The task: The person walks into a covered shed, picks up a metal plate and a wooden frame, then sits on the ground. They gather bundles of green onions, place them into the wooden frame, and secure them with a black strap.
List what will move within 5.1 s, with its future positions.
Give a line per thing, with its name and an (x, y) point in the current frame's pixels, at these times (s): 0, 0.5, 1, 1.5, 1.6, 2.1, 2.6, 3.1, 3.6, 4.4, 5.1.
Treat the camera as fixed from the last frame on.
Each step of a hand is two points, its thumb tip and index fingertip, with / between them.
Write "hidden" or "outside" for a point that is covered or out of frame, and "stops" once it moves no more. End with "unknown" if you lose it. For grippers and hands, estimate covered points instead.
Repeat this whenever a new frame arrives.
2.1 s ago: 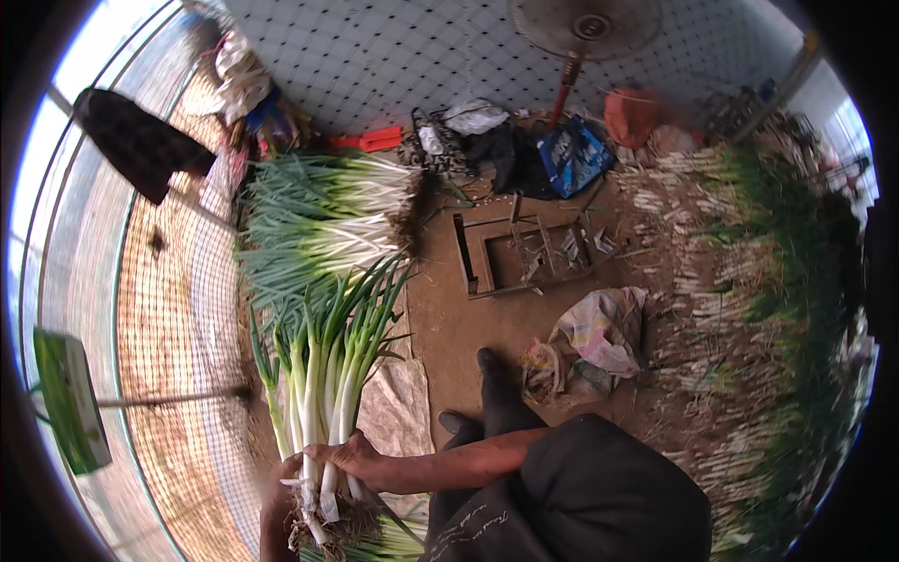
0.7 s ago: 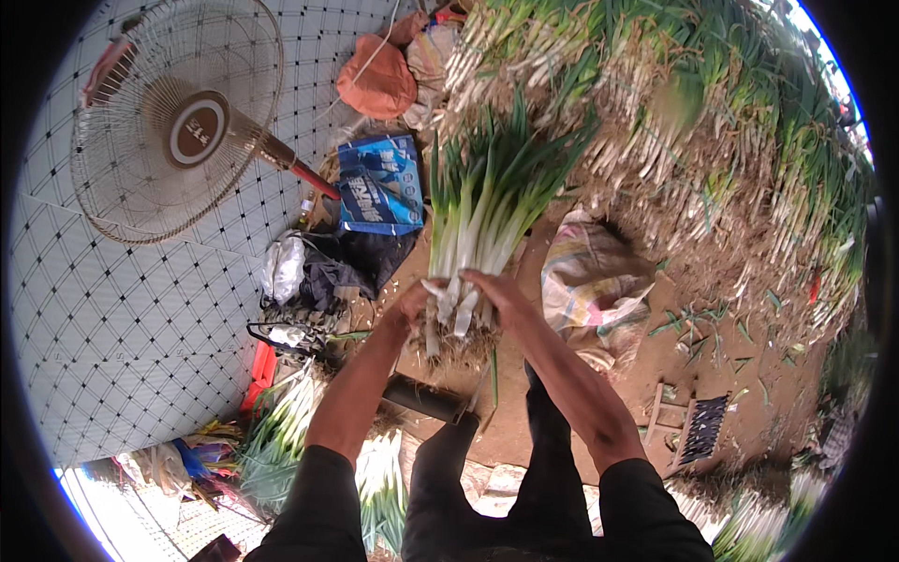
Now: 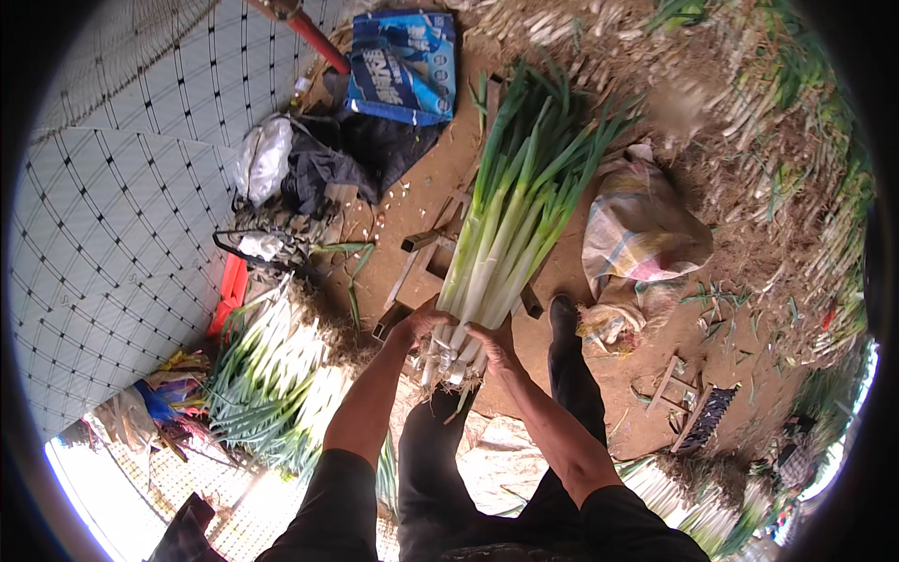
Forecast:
bunch of green onions: (508, 225) (500, 237) (502, 238) (488, 235) (489, 239) (489, 238) (482, 255) (479, 247) (480, 250) (476, 239) (478, 243)
left hand: (452, 319)/(450, 293) (440, 315)/(446, 292) (416, 291)/(417, 273) (452, 328)/(445, 308) (469, 337)/(461, 318) (496, 328)/(485, 313) (484, 316)/(468, 309) (486, 313)/(474, 303) (468, 311)/(456, 299) (473, 298)/(455, 292) (469, 296)/(455, 294)
right hand: (465, 327)/(492, 297) (447, 329)/(458, 313) (451, 332)/(473, 314) (546, 388)/(538, 383) (573, 342)/(564, 339) (547, 252)/(523, 244) (525, 255)/(500, 245) (531, 247)/(513, 234) (509, 233)/(497, 221) stops

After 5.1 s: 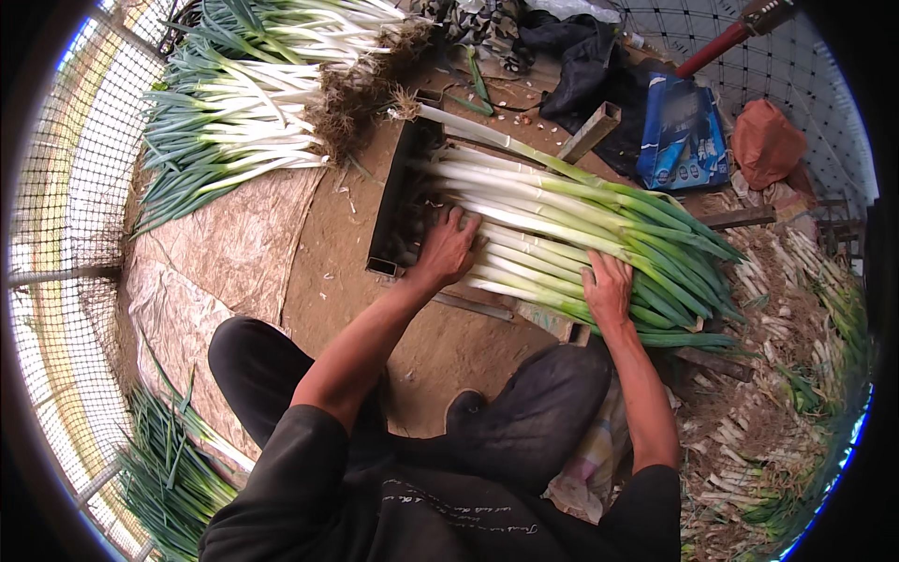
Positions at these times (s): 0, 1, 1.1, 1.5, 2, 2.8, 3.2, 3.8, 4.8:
left hand: (482, 240)/(478, 219) (488, 242)/(485, 222) (492, 236)/(491, 212) (490, 242)/(485, 219) (506, 212)/(512, 169) (507, 160)/(505, 144) (541, 205)/(537, 162) (518, 204)/(524, 156) (511, 178)/(515, 152)
right hand: (587, 271)/(590, 252) (597, 263)/(601, 252) (598, 261)/(605, 246) (596, 269)/(606, 245) (601, 237)/(623, 189) (599, 245)/(612, 198) (598, 228)/(618, 190) (594, 225)/(616, 196) (595, 225)/(618, 198)

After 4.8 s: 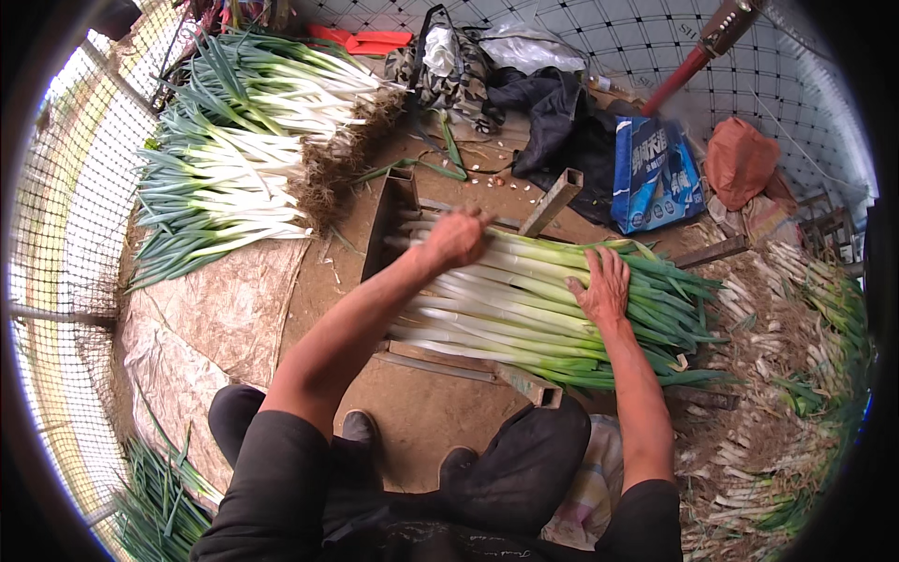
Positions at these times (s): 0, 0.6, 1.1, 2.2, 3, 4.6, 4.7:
bunch of green onions: hidden hidden hidden (168, 204) (218, 166) (241, 115) (248, 117)
left hand: (485, 245)/(487, 219) (476, 234)/(477, 203) (473, 259)/(466, 215) (256, 285)/(248, 282) (281, 171)/(282, 184) (170, 176)/(215, 185) (163, 183)/(214, 190)
right hand: (569, 281)/(590, 252) (593, 272)/(601, 234) (569, 266)/(582, 234) (611, 229)/(622, 210) (293, 169)/(308, 140) (155, 227)/(243, 139) (145, 244)/(241, 143)

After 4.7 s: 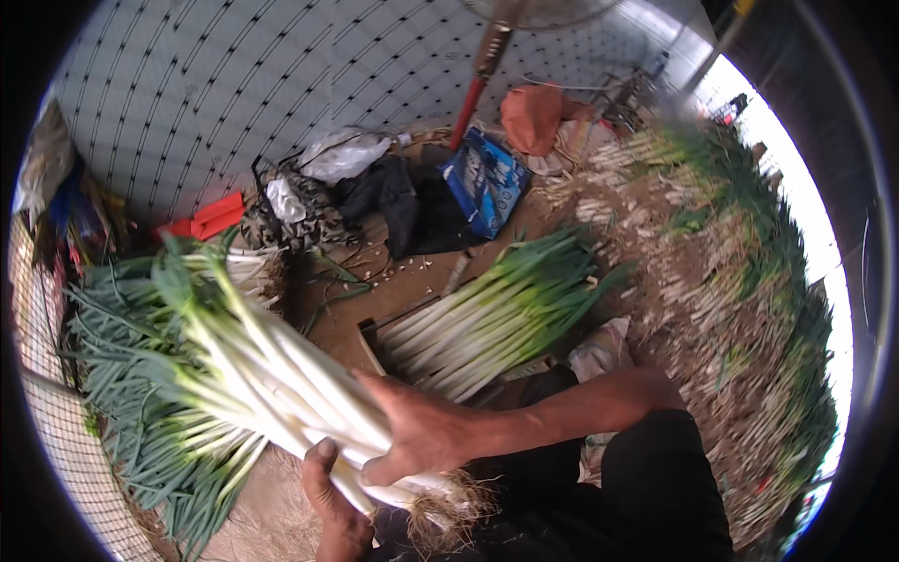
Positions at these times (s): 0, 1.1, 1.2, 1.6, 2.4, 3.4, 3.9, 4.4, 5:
bunch of green onions: (267, 365) (595, 303) (585, 309) (526, 315) (500, 318) (503, 308) stops
left hand: (322, 446)/(325, 425) (506, 299)/(509, 304) (504, 307)/(505, 312) (454, 366)/(445, 347) (460, 378)/(436, 342) (427, 400)/(422, 395) (435, 405)/(436, 394) (428, 380)/(428, 367) (439, 409)/(434, 399)
right hand: (373, 477)/(338, 383) (525, 330)/(556, 318) (509, 339)/(550, 329) (439, 381)/(480, 361) (435, 378)/(436, 367) (535, 330)/(519, 311) (543, 334)/(531, 327) (543, 330)/(531, 323) (562, 327)/(552, 305)

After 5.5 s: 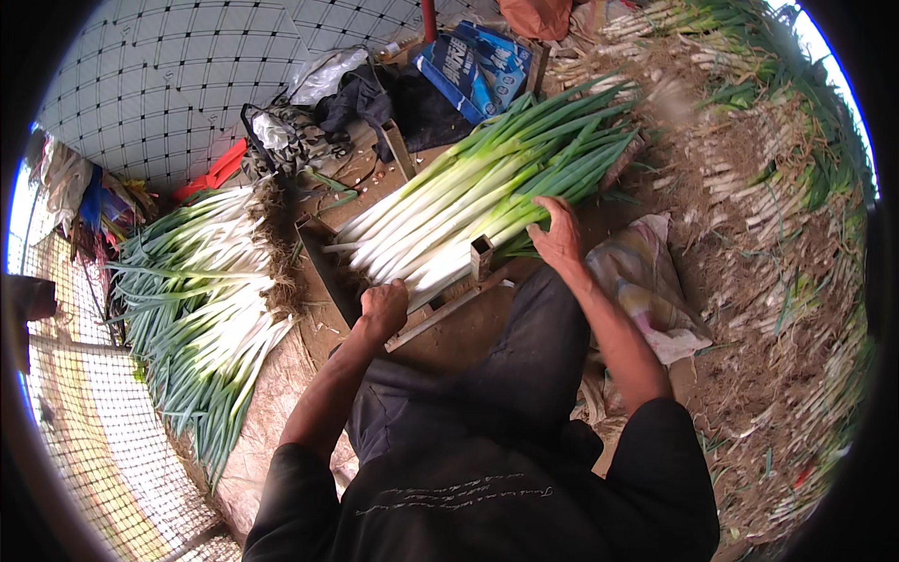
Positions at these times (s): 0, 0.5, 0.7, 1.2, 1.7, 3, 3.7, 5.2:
bunch of green onions: (478, 194) (498, 185) (477, 195) (477, 192) (454, 185) stops
bunch of green onions: hidden hidden hidden hidden (195, 360) (183, 351) (161, 347) hidden
left hand: (398, 302)/(397, 293) (407, 298)/(400, 287) (392, 308)/(385, 299) (389, 307)/(389, 303) (377, 316)/(368, 296) (261, 329)/(274, 346) (228, 349)/(243, 336) (540, 125)/(556, 120)
right hand: (535, 228)/(536, 203) (507, 248)/(511, 247) (498, 247)/(507, 244) (533, 220)/(553, 204) (551, 193)/(549, 181) (258, 304)/(248, 275) (229, 333)/(238, 333) (521, 215)/(588, 118)

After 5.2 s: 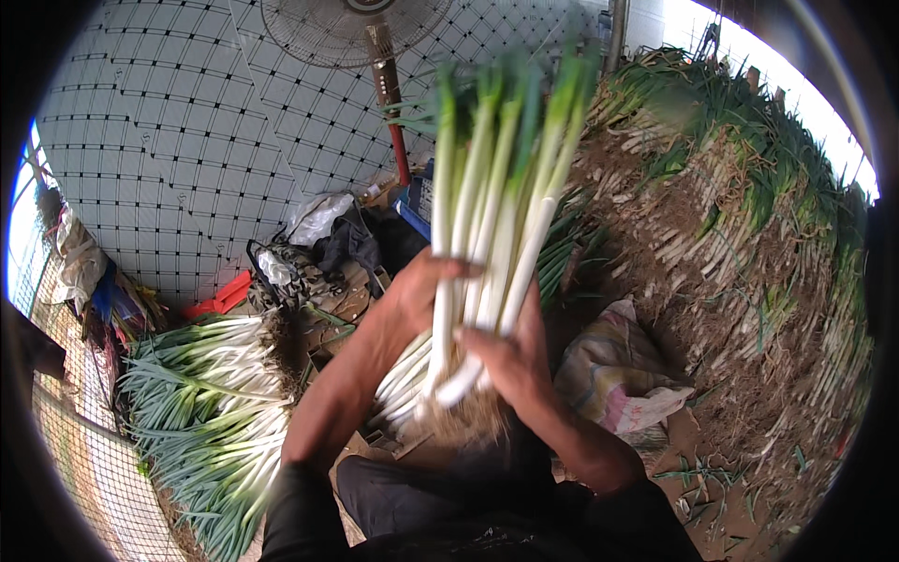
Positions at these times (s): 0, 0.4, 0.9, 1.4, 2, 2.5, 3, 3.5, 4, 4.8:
bunch of green onions: (492, 218) (520, 255) (423, 287) (397, 291) (359, 302) (315, 305) (328, 294) (335, 295) (318, 290) (342, 296)
left hand: (472, 273)/(486, 263) (476, 280)/(491, 289) (408, 323)/(424, 329) (384, 348)/(382, 335) (372, 351)/(365, 334) (381, 366)/(377, 349) (374, 353)/(372, 340) (360, 365)/(357, 361) (362, 356)/(362, 341) (369, 374)/(365, 360)
right hand: (466, 335)/(503, 260) (459, 308)/(495, 292) (393, 355)/(436, 335) (364, 372)/(410, 356) (415, 384)/(409, 363) (428, 306)/(429, 287) (436, 302)/(441, 285) (424, 314)/(416, 303) (436, 285)/(434, 274) (461, 307)/(450, 297)

